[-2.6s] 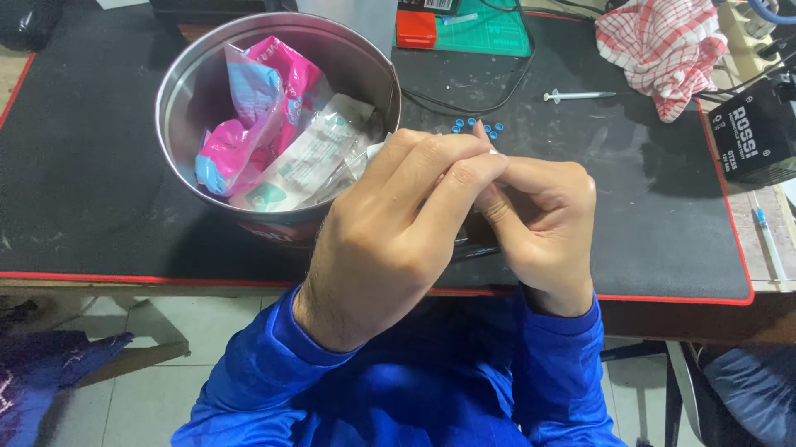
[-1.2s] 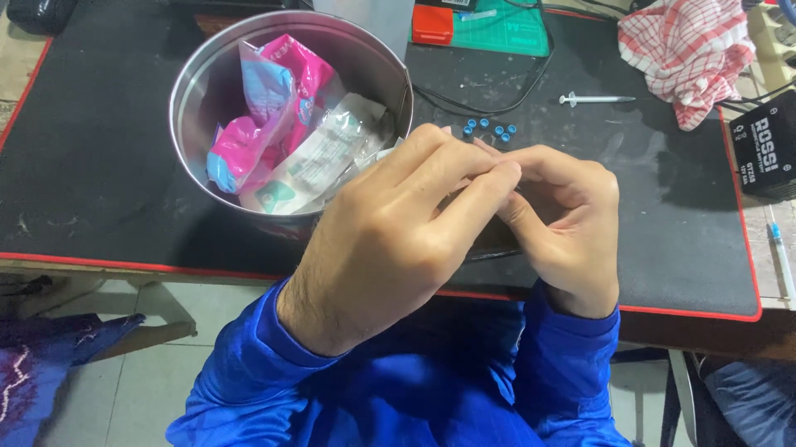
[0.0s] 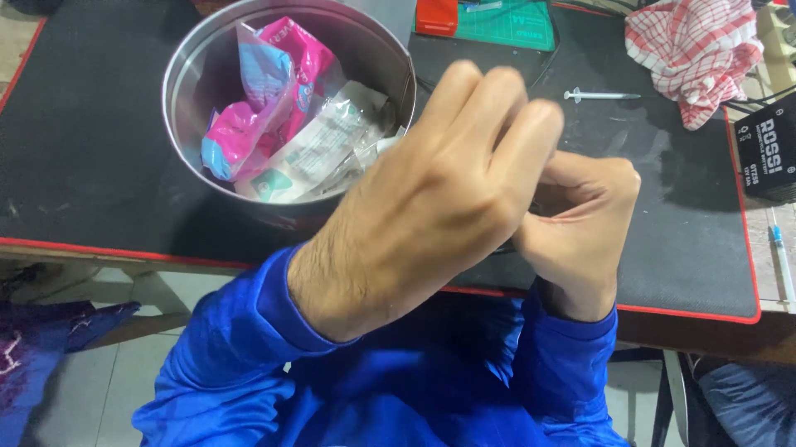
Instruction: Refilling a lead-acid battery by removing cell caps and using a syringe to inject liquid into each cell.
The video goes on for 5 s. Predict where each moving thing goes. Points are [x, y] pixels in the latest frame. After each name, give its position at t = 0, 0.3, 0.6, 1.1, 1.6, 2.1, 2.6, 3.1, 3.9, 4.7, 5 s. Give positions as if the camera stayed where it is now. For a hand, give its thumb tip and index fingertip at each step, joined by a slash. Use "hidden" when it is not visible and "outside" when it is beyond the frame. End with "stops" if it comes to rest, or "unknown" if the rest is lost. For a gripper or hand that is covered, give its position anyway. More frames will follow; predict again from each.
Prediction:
large clear plastic syringe with white plunger: hidden hidden [533, 143] [526, 146] [520, 149] [513, 162] [503, 165] stops
left hand: [482, 109]/[502, 173] [484, 124]/[552, 131] [509, 85]/[555, 117] [562, 93]/[553, 128] [532, 105]/[583, 121] [515, 118]/[547, 102] [269, 218]/[240, 138] [266, 207]/[232, 112] [268, 206]/[247, 133] [267, 205]/[247, 135] [314, 270]/[247, 172]
right hand: [511, 197]/[520, 212] [504, 184]/[542, 223] [478, 184]/[485, 188] [487, 179]/[493, 173] [502, 186]/[491, 184] [481, 188]/[490, 167] [554, 159]/[533, 135] [520, 165]/[510, 159] [493, 179]/[504, 173] [506, 176]/[497, 172] [503, 174]/[494, 175]

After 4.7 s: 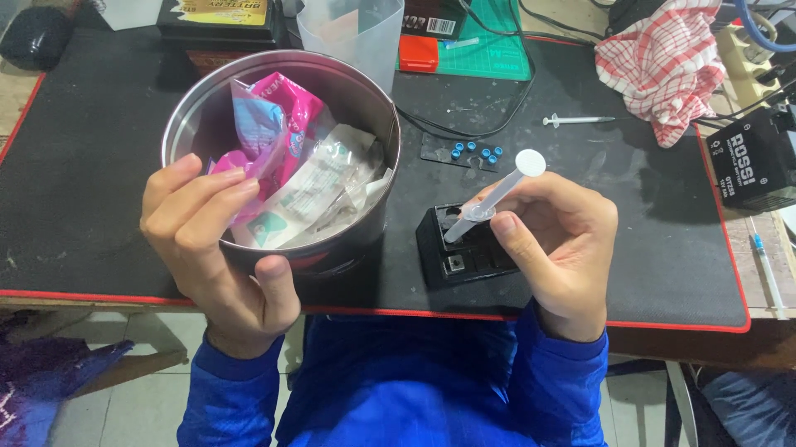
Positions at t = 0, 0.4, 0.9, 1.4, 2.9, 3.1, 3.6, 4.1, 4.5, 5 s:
large clear plastic syringe with white plunger: [489, 202] [486, 204] [488, 205] [588, 196] [307, 138] [316, 137] [308, 186] [356, 197] [362, 124] [292, 134]
left hand: [268, 258]/[247, 192] [316, 316]/[248, 227] [439, 266]/[472, 241] [321, 312]/[282, 335] [337, 296]/[240, 229] [332, 294]/[242, 228] [295, 192]/[312, 168] [306, 185]/[313, 180] [308, 160]/[309, 147] [282, 146]/[288, 146]
right hand: [493, 214]/[485, 209] [491, 213]/[482, 212] [479, 225]/[482, 198] [540, 203]/[547, 184] [350, 145]/[368, 165] [325, 138]/[346, 145] [345, 197]/[351, 241] [460, 246]/[477, 246] [459, 48]/[453, 80] [279, 122]/[309, 114]

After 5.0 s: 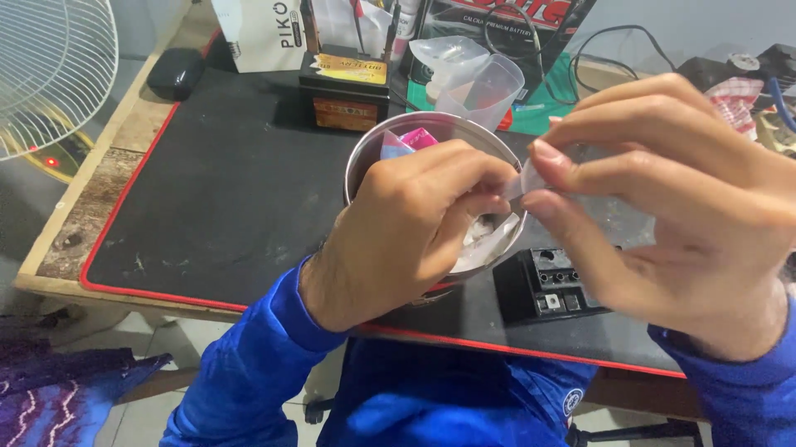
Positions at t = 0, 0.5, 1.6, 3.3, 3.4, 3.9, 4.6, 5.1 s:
large clear plastic syringe with white plunger: [522, 186] [541, 190] [520, 195] [537, 211] [536, 211] [501, 211] [543, 228] [509, 226]
left hand: [497, 193]/[505, 194] [500, 197]/[508, 193] [497, 193]/[499, 205] [496, 202]/[499, 213] [496, 204]/[497, 214] [492, 202]/[497, 210] [498, 219]/[514, 214] [475, 199]/[509, 215]
right hand: [530, 179]/[550, 174] [549, 167]/[548, 183] [533, 201]/[564, 224] unknown

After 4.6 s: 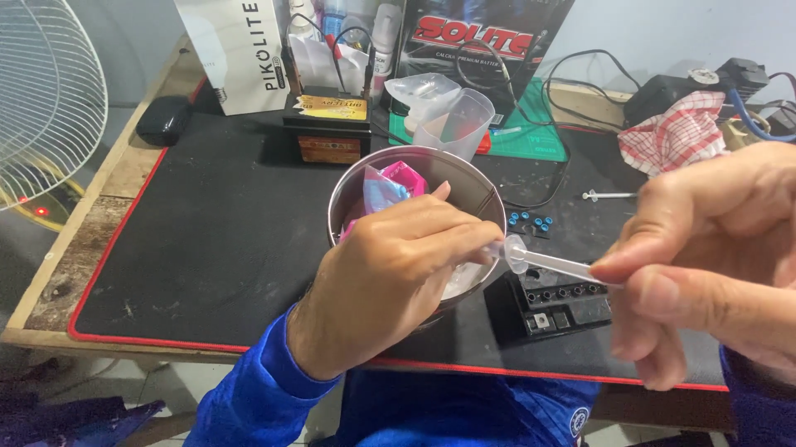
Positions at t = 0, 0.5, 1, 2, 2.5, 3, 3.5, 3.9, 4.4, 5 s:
large clear plastic syringe with white plunger: [522, 256] [491, 255] [524, 262] [728, 321] [649, 284] [633, 285] [614, 280] [605, 279] [610, 281] [599, 282]
left hand: [481, 248]/[495, 243] [457, 230]/[491, 244] [484, 253]/[497, 248] [708, 291]/[729, 276] [664, 299]/[655, 287] [629, 288]/[629, 281] [607, 287]/[612, 278] [599, 287]/[601, 276] [605, 288]/[603, 280] [596, 290]/[592, 284]
right hand: [574, 280]/[573, 294] [504, 267]/[540, 276] [608, 290]/[627, 295] outside/[738, 323] [669, 258]/[654, 258] [653, 277]/[644, 274] [628, 269]/[621, 269] [616, 267]/[608, 268] [619, 264]/[611, 262] [609, 270]/[601, 270]

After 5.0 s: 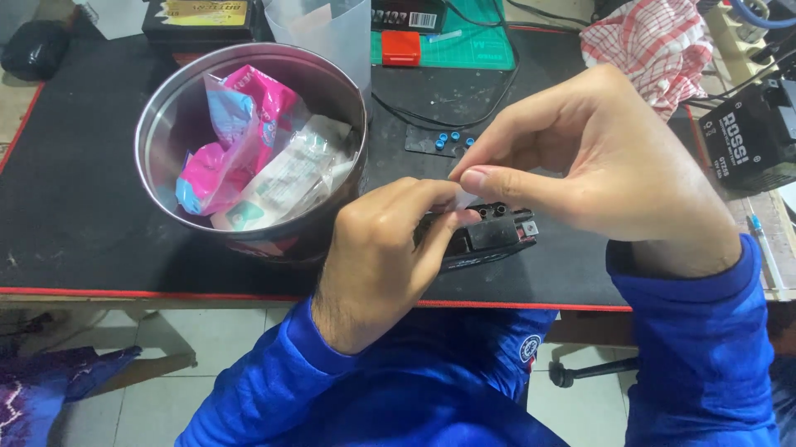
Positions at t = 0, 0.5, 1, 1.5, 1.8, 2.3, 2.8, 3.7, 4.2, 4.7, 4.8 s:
large clear plastic syringe with white plunger: [460, 199] [463, 195] [469, 181] [466, 182] [464, 178] [470, 172] [466, 176] [472, 175] [457, 184] [471, 179] [475, 177]
left hand: [468, 210]/[458, 202] [460, 198]/[459, 193] [459, 195]/[467, 186] [458, 196]/[464, 186] [451, 193]/[459, 195] [448, 196]/[461, 189] [449, 198]/[458, 187] [448, 199]/[461, 186] [447, 203]/[460, 187] [454, 215]/[457, 183] [453, 220]/[486, 203]
right hand: [459, 181]/[456, 184] [455, 191]/[448, 189] [470, 164]/[470, 172] [483, 147]/[472, 170] [447, 174]/[447, 155] [477, 122]/[489, 131] [478, 131]/[493, 147] [505, 117]/[503, 139] [482, 150]/[473, 153] [493, 131]/[504, 147] [495, 132]/[506, 142]

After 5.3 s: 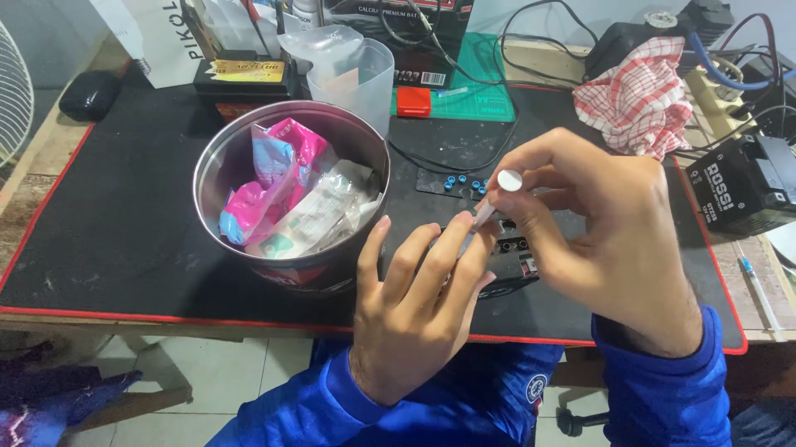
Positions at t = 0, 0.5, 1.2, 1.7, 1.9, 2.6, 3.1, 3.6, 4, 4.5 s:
large clear plastic syringe with white plunger: [481, 216] [484, 218] [485, 213] [484, 214] [485, 215] [488, 207] [493, 204] [495, 207] [488, 207] [488, 214]
left hand: [487, 261]/[487, 234] [487, 263]/[489, 235] [448, 275]/[489, 234] [464, 279]/[487, 234] [465, 274]/[488, 233] [462, 268]/[488, 232] [470, 272]/[476, 230] [460, 262]/[486, 235] [458, 260]/[483, 232] [325, 277]/[260, 230]
right hand: [502, 185]/[509, 186] [507, 190]/[503, 194] [496, 187]/[501, 186] [493, 198]/[500, 188] [483, 201]/[501, 192] [483, 193]/[491, 205] [476, 211]/[479, 209] [472, 210]/[477, 214] [472, 205]/[478, 211] [470, 218]/[460, 223]

